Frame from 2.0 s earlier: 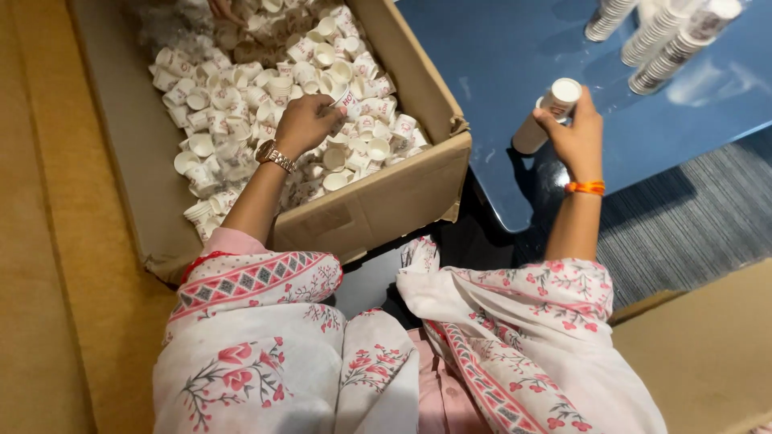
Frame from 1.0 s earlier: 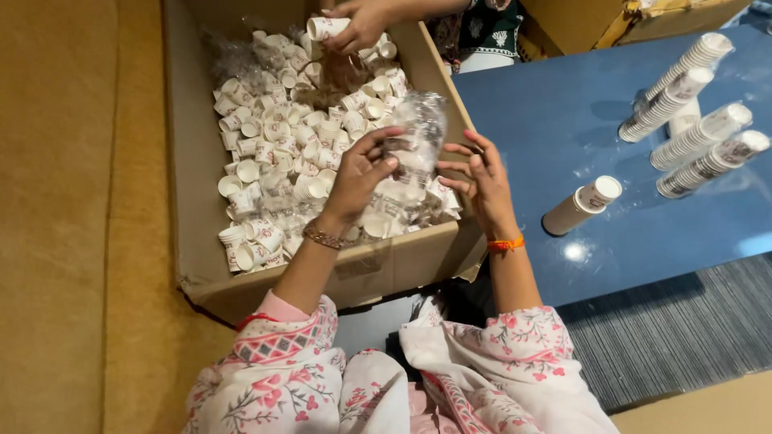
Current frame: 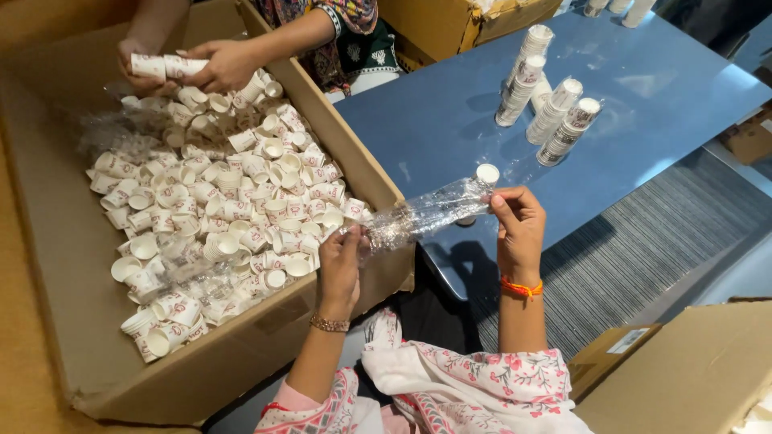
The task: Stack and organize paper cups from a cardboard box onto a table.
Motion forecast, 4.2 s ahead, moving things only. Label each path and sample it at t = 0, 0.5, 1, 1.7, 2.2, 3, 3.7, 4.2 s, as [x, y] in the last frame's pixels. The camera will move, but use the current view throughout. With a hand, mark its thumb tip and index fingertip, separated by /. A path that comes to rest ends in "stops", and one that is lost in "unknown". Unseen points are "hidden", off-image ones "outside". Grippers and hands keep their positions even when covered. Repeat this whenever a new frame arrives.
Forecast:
stack of paper cups: [479, 193] [479, 193] [479, 193] [479, 193] [479, 193] [479, 193] [481, 185] [453, 203]
clear plastic sleeve: [425, 212] [427, 214] [422, 217] [466, 276] [449, 276] [579, 191] [491, 173] [452, 202]
left hand: [356, 229]/[364, 232] [343, 217]/[362, 215] [380, 226]/[370, 195] [445, 210]/[458, 212] [459, 209]/[462, 218] [475, 166]/[478, 184] [457, 182]/[450, 189] [463, 198]/[460, 194]
right hand: [495, 199]/[496, 197] [505, 198]/[505, 198] [494, 202]/[498, 195] [452, 231]/[447, 204] [491, 214]/[478, 202] [508, 171]/[518, 167] [485, 201]/[491, 195] [485, 186]/[484, 180]

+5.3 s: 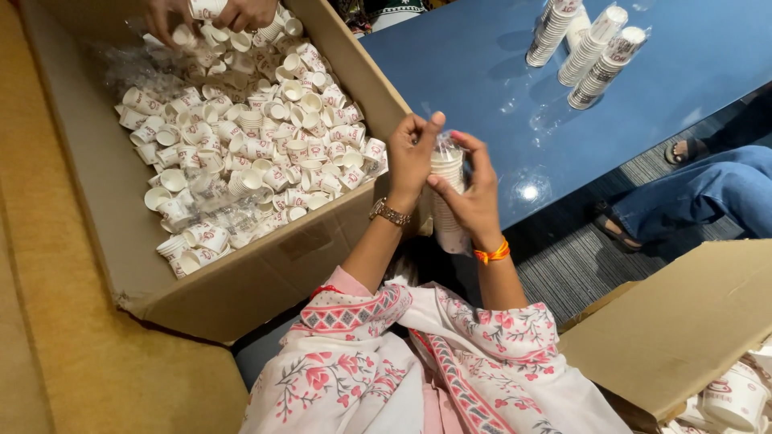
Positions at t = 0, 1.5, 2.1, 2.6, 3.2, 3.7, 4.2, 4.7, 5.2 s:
stack of paper cups: [449, 193] [581, 90] [541, 87] stops
clear plastic sleeve: [449, 193] [583, 88] [543, 85] stops
stack of paper cups: hidden hidden hidden hidden [257, 165] [309, 160] [286, 167] [285, 175] [285, 149]
left hand: [438, 119]/[432, 139] [367, 198]/[359, 193] [280, 178]/[273, 174] [227, 189]/[181, 163] [246, 162]/[238, 159] [231, 176]/[232, 156] [280, 176]/[271, 159] [268, 176]/[263, 144] [256, 141]/[221, 110]
right hand: [429, 173]/[454, 136] [544, 111]/[576, 112] [335, 131]/[324, 120] [331, 143]/[339, 115] [287, 168]/[267, 133] [314, 175]/[294, 136] [306, 183]/[270, 153] [297, 199]/[268, 156] [285, 179]/[257, 123]

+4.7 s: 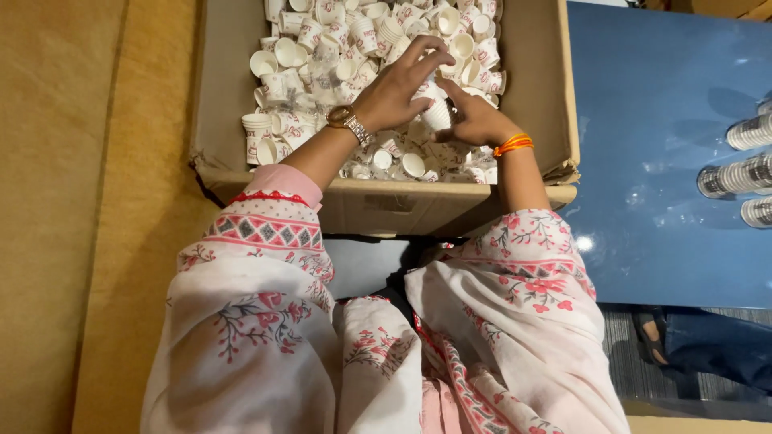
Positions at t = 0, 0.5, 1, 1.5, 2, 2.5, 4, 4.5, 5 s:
stack of paper cups: [434, 106] [459, 82] [451, 121] [451, 99] [459, 104] [701, 177] [683, 183] stops
few nested paper cups: hidden hidden hidden hidden hidden hidden [459, 80] [480, 107] [733, 148]
left hand: [427, 100]/[448, 65] [444, 57]/[435, 1] [426, 142]/[441, 118] [449, 96]/[449, 68] [460, 104]/[455, 87] [648, 137]/[661, 155] [430, 83]/[433, 47] [462, 97]/[464, 81] [472, 83]/[468, 72]
right hand: [436, 140]/[438, 78] [444, 115]/[463, 40] [479, 150]/[463, 105] [464, 143]/[458, 78] [452, 136]/[476, 78] [642, 161]/[686, 157] [470, 91]/[475, 55] [476, 111]/[476, 74] [719, 152]/[760, 136]

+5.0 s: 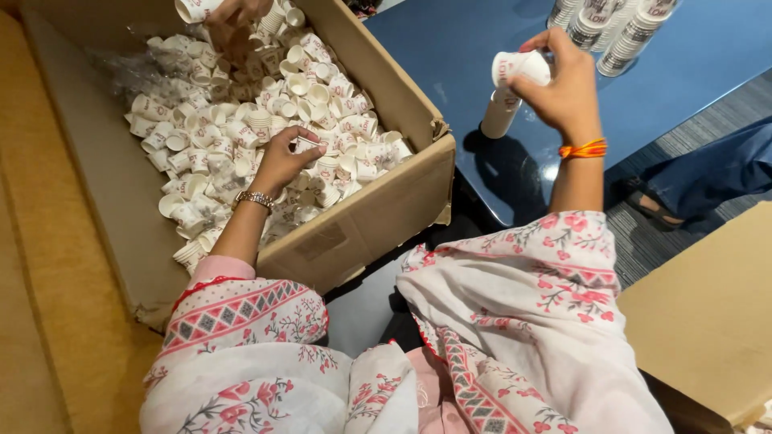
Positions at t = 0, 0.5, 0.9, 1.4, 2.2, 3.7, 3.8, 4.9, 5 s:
few nested paper cups: [521, 69] [530, 76] [522, 89] [534, 88] hidden hidden hidden hidden hidden
white printed paper cup: [306, 146] [317, 159] [316, 147] [495, 70] [532, 82] stops
left hand: [324, 149]/[316, 143] [335, 167]/[326, 154] [337, 147]/[318, 135] [515, 72]/[501, 42] [533, 312]/[546, 286] [354, 116]/[353, 111] [335, 140]/[322, 122] [357, 107]/[356, 106] [372, 113]/[375, 111]
right hand: [515, 78]/[529, 49] [528, 88]/[539, 52] [510, 109]/[518, 49] [532, 108]/[561, 55] [633, 95]/[676, 44] [377, 133]/[362, 101] [383, 137]/[368, 109] [380, 124]/[372, 93] [378, 128]/[369, 90]

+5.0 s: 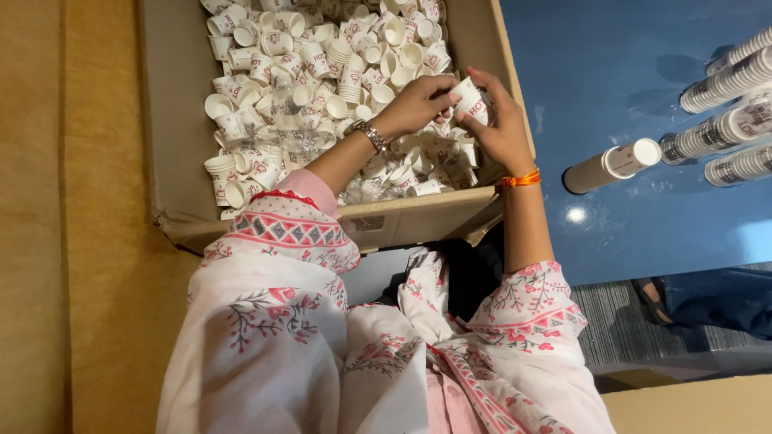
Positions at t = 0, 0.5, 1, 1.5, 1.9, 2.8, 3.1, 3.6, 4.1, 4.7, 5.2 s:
clear plastic sleeve: hidden hidden hidden hidden hidden [312, 119] [305, 93] [537, 140] [611, 200] [604, 155] [692, 161]
short stack of paper cups: [468, 102] [466, 107] [719, 141] [666, 150] [664, 149] hidden hidden hidden hidden hidden hidden
handful of paper cups: hidden hidden [422, 52] [568, 144] [579, 182] [645, 147] [645, 147] hidden hidden hidden hidden
left hand: [457, 95]/[459, 94] [386, 134]/[398, 105] [434, 78]/[427, 40] [621, 121]/[611, 132] [607, 153]/[600, 181] [309, 144]/[307, 113] [292, 95]/[280, 68] [518, 133]/[528, 101] [680, 163]/[681, 142] [644, 54]/[645, 60] [633, 194]/[622, 224]
right hand: [458, 116]/[471, 72] [453, 117]/[468, 84] [682, 142]/[766, 140] [644, 180]/[680, 163] [581, 196]/[632, 160] [455, 151]/[458, 135] [452, 151]/[454, 137] [622, 119]/[661, 76] [690, 150]/[706, 144] [587, 191]/[588, 193] [670, 201]/[670, 197]

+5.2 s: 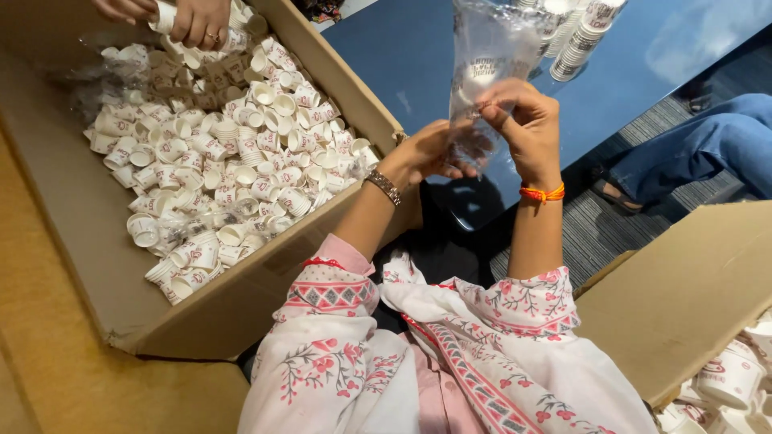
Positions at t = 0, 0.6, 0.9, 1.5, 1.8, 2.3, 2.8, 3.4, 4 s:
stack of paper cups: [472, 93] [472, 93] [472, 93] [472, 93] [492, 100] [557, 103] [530, 192] [495, 181] [490, 67]
clear plastic sleeve: [489, 72] [466, 51] [441, 36] [530, 61] [497, 93] [564, 103] [526, 199] [493, 185] [495, 61]
left hand: [474, 119]/[485, 145] [493, 74]/[491, 76] [496, 65]/[493, 39] [463, 91]/[460, 84] [460, 113]/[455, 114] [472, 95]/[490, 99] [506, 123]/[504, 134] [485, 105]/[479, 111] [373, 109]/[365, 91]
right hand: [488, 109]/[488, 107] [509, 73]/[497, 76] [515, 63]/[517, 39] [504, 101]/[497, 93] [496, 124]/[496, 123] [487, 123]/[489, 118] [507, 123]/[506, 117] [498, 134]/[493, 124] [454, 97]/[485, 80]

